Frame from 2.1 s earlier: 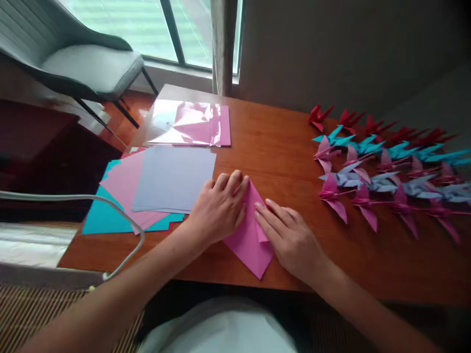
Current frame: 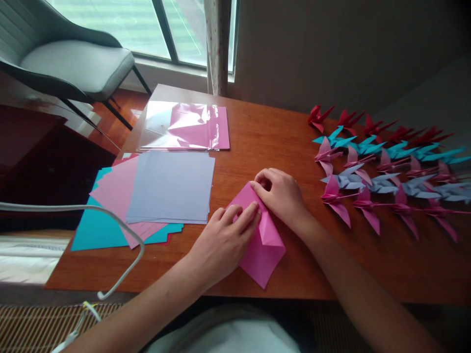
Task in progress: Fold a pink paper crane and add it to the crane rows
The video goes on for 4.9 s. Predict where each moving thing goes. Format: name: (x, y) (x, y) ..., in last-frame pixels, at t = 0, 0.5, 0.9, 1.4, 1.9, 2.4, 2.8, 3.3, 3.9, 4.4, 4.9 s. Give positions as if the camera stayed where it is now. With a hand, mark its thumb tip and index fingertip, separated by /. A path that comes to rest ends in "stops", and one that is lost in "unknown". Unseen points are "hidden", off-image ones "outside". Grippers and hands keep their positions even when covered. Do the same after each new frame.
right hand: (253, 182)/(257, 187) (251, 179)/(257, 183) (262, 204)/(269, 204) (261, 199)/(268, 200) (248, 177)/(259, 181) (259, 195)/(267, 191) (265, 207)/(273, 203) (247, 177)/(255, 176) (262, 205)/(269, 198) (278, 189)/(275, 186) (268, 220)/(256, 210)

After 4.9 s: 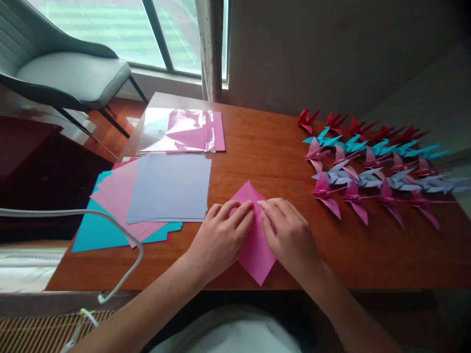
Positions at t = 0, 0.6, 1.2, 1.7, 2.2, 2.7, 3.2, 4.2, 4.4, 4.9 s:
left hand: (245, 228)/(254, 214) (243, 207)/(239, 184) (242, 216)/(239, 193) (238, 215)/(236, 208) (236, 229)/(242, 201) (266, 249)/(260, 212) (269, 255)/(260, 214) (272, 261)/(262, 216) stops
right hand: (263, 215)/(251, 207) (261, 217)/(259, 201) (257, 217)/(260, 197) (258, 217)/(262, 197) (260, 216)/(260, 198) (262, 210)/(258, 192) (267, 209)/(256, 186) stops

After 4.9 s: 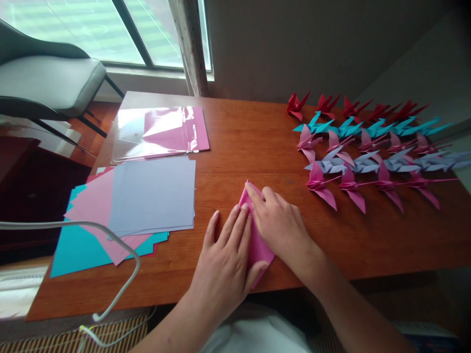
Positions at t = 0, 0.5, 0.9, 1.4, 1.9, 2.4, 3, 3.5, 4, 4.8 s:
right hand: (256, 205)/(247, 184) (255, 205)/(247, 184) (255, 205)/(247, 183) (254, 205)/(246, 183) (253, 204)/(247, 182) (253, 201)/(247, 180) (255, 209)/(244, 190) (254, 213)/(240, 195) (253, 223)/(234, 210) (261, 193)/(248, 177)

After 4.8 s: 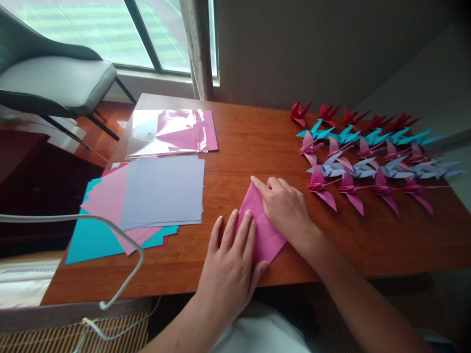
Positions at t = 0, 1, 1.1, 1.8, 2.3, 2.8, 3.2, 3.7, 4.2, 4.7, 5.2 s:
pink origami paper sheet: (259, 233) (259, 234) (259, 234) (256, 234) (256, 234) (260, 228) (258, 231) (254, 232) (249, 235) stops
left hand: (265, 258)/(258, 221) (265, 259)/(258, 222) (265, 259)/(258, 222) (232, 225)/(240, 205) (233, 205)/(225, 175) (247, 223)/(248, 201) (245, 215)/(249, 200) (245, 215)/(245, 195) (241, 205)/(242, 187) (241, 205)/(241, 183) (240, 205)/(240, 183)
right hand: (266, 193)/(253, 177) (265, 201)/(250, 187) (266, 195)/(252, 181) (272, 201)/(274, 181) (276, 203)/(278, 205) (276, 206)/(279, 194) (273, 218)/(277, 207) (275, 219)/(269, 209) (272, 225)/(264, 213) (270, 229)/(256, 217) (261, 239)/(249, 231)

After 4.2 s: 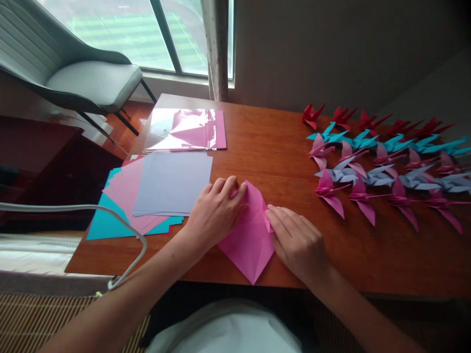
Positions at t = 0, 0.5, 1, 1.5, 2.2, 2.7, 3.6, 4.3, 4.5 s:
left hand: (244, 203)/(246, 186) (244, 203)/(246, 182) (244, 202)/(245, 182) (244, 202)/(245, 181) (243, 228)/(253, 209) (243, 229)/(253, 211) (244, 231)/(256, 214) (246, 233)/(255, 215) (246, 234)/(255, 215)
right hand: (274, 225)/(266, 212) (271, 229)/(257, 215) (261, 238)/(250, 228) (260, 238)/(249, 228) (261, 238)/(249, 227) (262, 238)/(250, 229) (261, 237)/(251, 228) (250, 190)/(249, 189) (249, 186)/(250, 188)

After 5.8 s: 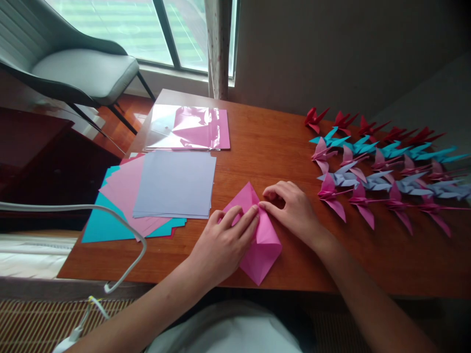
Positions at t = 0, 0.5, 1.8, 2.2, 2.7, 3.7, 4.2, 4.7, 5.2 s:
left hand: (251, 236)/(261, 216) (251, 237)/(260, 217) (250, 235)/(259, 217) (251, 235)/(260, 217) (251, 236)/(261, 217) (244, 234)/(256, 218) (247, 235)/(261, 221) (232, 214)/(233, 192) (231, 204)/(229, 189)
right hand: (261, 201)/(266, 200) (248, 178)/(255, 180) (252, 185)/(260, 186) (249, 177)/(258, 178) (263, 206)/(272, 204) (268, 192)/(266, 180) (283, 206)/(275, 192) (262, 223)/(263, 207) (265, 223)/(266, 206)

